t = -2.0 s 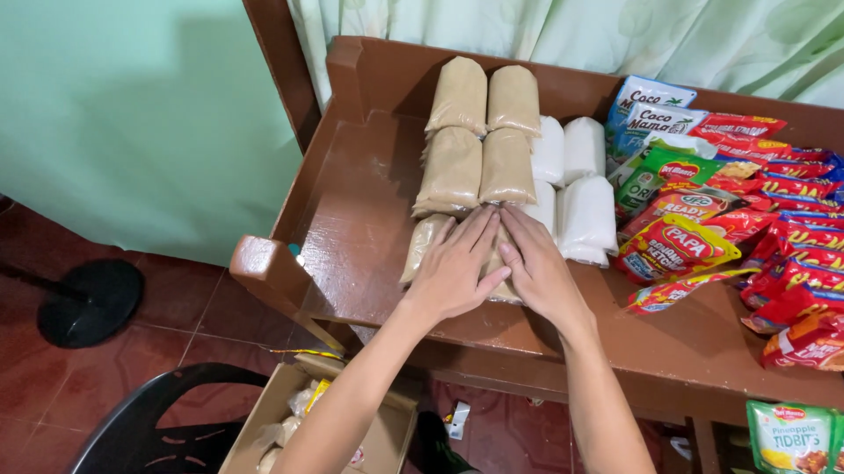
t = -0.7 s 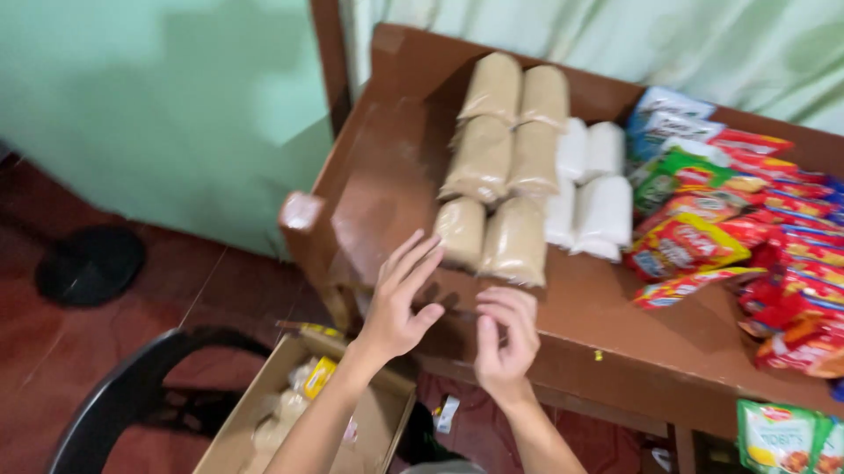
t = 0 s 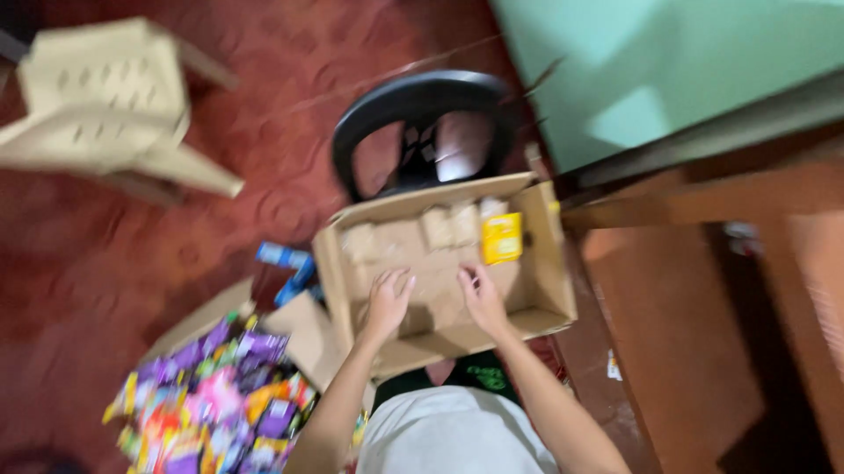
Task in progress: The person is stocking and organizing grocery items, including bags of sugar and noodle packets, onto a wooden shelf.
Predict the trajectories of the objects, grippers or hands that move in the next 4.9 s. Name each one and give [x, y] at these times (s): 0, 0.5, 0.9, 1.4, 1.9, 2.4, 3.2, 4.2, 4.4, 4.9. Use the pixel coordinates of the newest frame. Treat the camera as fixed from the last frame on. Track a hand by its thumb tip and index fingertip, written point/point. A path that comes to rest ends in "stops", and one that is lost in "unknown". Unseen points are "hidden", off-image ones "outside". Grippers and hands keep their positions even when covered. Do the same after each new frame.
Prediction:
brown sugar bag: [361, 244] [361, 244] [361, 218] [362, 228] [356, 256] [412, 244] [584, 288] outside outside outside
left hand: [412, 279]/[407, 269] [367, 250]/[354, 235] [376, 249]/[353, 231] [355, 257]/[345, 230] [349, 254]/[344, 232] [390, 237]/[402, 237] [584, 266]/[578, 269] outside outside outside
right hand: [461, 277]/[461, 271] [382, 226]/[385, 222] [354, 217]/[370, 199] [357, 232]/[370, 226] [355, 263]/[358, 244] [406, 263]/[421, 241] [639, 292]/[613, 290] outside outside outside

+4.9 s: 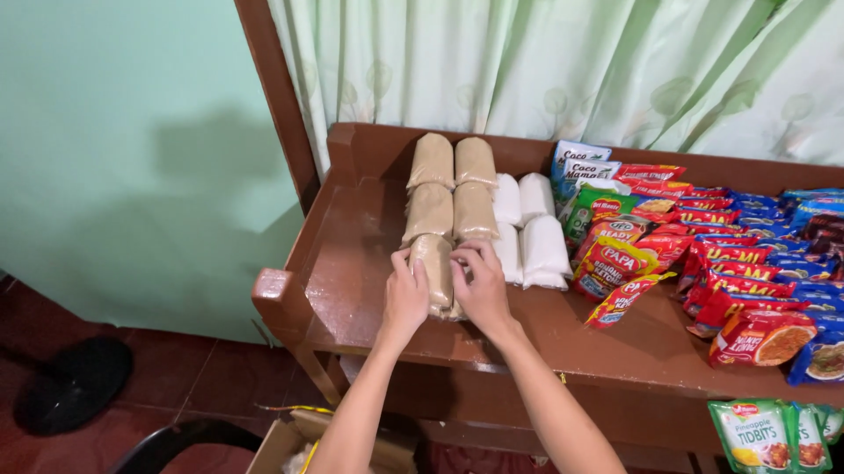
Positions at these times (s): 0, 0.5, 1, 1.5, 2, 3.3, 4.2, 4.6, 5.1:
yellow seasoning packets: [312, 473] [312, 473] [312, 473] [312, 473] [312, 473] outside outside outside outside
left hand: [418, 259]/[411, 250] [447, 265]/[439, 240] [450, 273]/[437, 245] [443, 286]/[430, 256] [389, 316]/[379, 290] outside outside outside outside
right hand: [452, 263]/[453, 257] [464, 249]/[463, 240] [461, 254]/[456, 248] [478, 278]/[467, 263] [453, 303]/[448, 288] outside outside outside outside

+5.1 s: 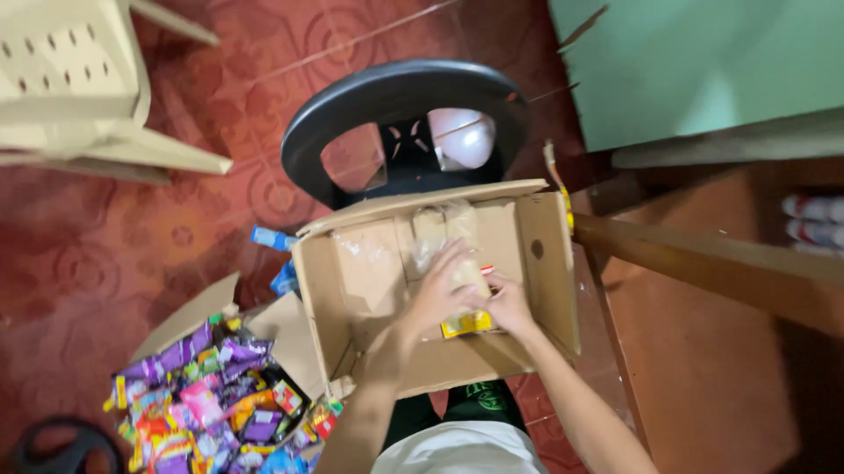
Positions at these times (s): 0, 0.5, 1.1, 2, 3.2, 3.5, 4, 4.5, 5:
brown sugar bag: [462, 274] [478, 291] [599, 387] outside outside outside outside outside outside
left hand: [473, 288]/[473, 253] [472, 275]/[460, 269] [686, 395]/[681, 359] outside outside outside outside outside outside
right hand: [467, 299]/[471, 284] [484, 316]/[507, 302] [691, 418]/[667, 405] outside outside outside outside outside outside

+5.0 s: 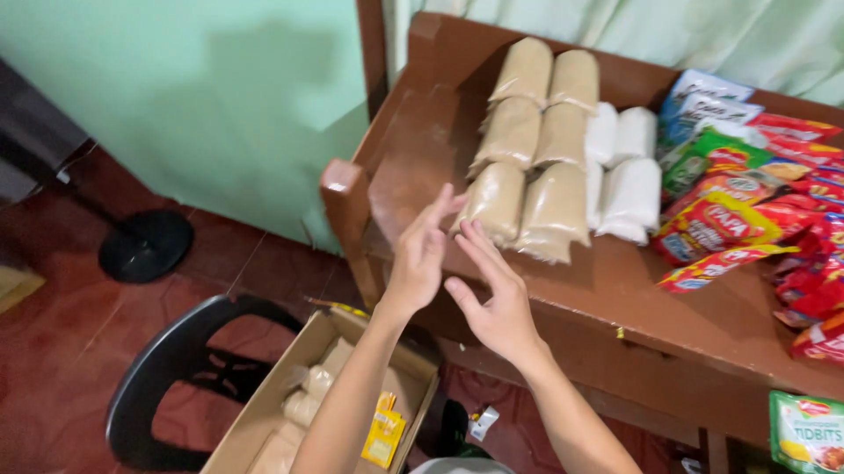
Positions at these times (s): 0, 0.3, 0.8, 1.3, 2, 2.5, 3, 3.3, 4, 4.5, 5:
brown sugar bag: [320, 382] [320, 382] [320, 382] [320, 382] [300, 404] [306, 410] outside outside [353, 422] [437, 343] [489, 226]
left hand: [453, 237]/[456, 185] [297, 302]/[322, 257] [347, 431]/[353, 403] [336, 463]/[325, 458] [292, 459]/[283, 454] [295, 456]/[290, 440] [272, 473]/[282, 453] outside/[285, 448] [327, 392]/[326, 376] [423, 321]/[414, 303] [470, 196]/[454, 185]
right hand: [449, 284]/[458, 235] [303, 355]/[302, 300] [370, 364]/[375, 348] [354, 410]/[364, 397] [308, 412]/[320, 382] [320, 415]/[330, 395] outside/[296, 446] outside/[290, 425] [356, 371]/[363, 382] [452, 287]/[440, 295] [498, 274]/[516, 239]

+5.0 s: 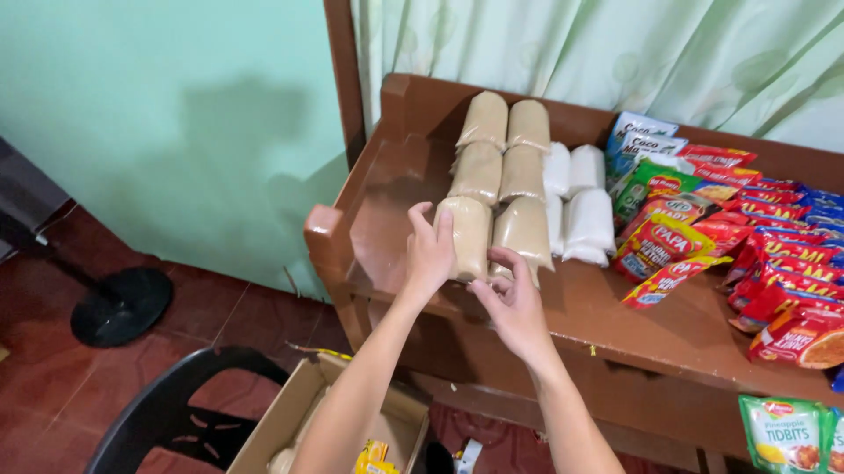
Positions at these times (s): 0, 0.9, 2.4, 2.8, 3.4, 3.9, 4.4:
brown sugar bag: [464, 237] [482, 221] [474, 219] stops
brown sugar bag: [282, 462] [282, 462] [282, 462] [282, 462] [282, 462] [268, 455] outside
left hand: [445, 209]/[428, 201] [490, 193]/[487, 184] [384, 370]/[383, 367] outside outside outside outside
right hand: [477, 284]/[493, 249] [531, 211]/[546, 193] [407, 376]/[412, 354] [343, 453]/[335, 430] [249, 473]/[243, 435] [274, 468]/[274, 443] outside/[302, 466]

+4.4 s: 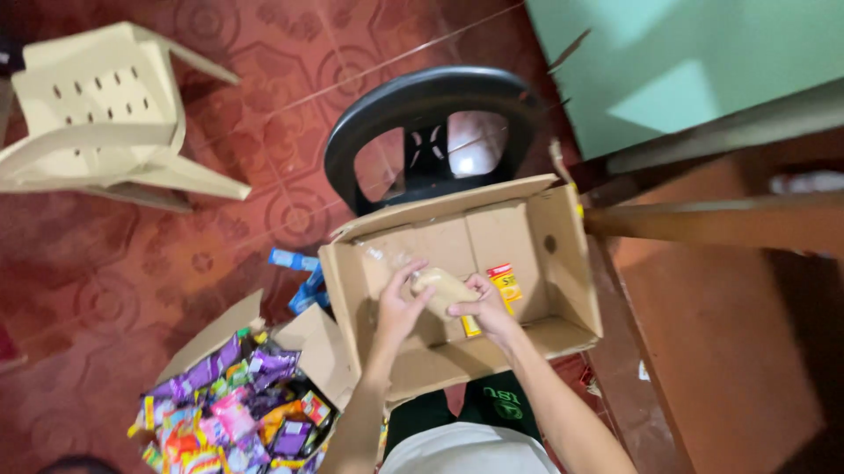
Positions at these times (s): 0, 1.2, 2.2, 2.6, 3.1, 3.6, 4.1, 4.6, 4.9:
brown sugar bag: [444, 288] [626, 315] outside outside outside outside outside outside hidden
left hand: [433, 291]/[420, 261] [731, 331]/[709, 336] outside outside outside outside outside [556, 326]/[566, 303] [466, 305]/[468, 295]
right hand: [449, 311]/[465, 294] [775, 376]/[761, 365] outside outside outside outside outside outside [552, 309]/[551, 305]

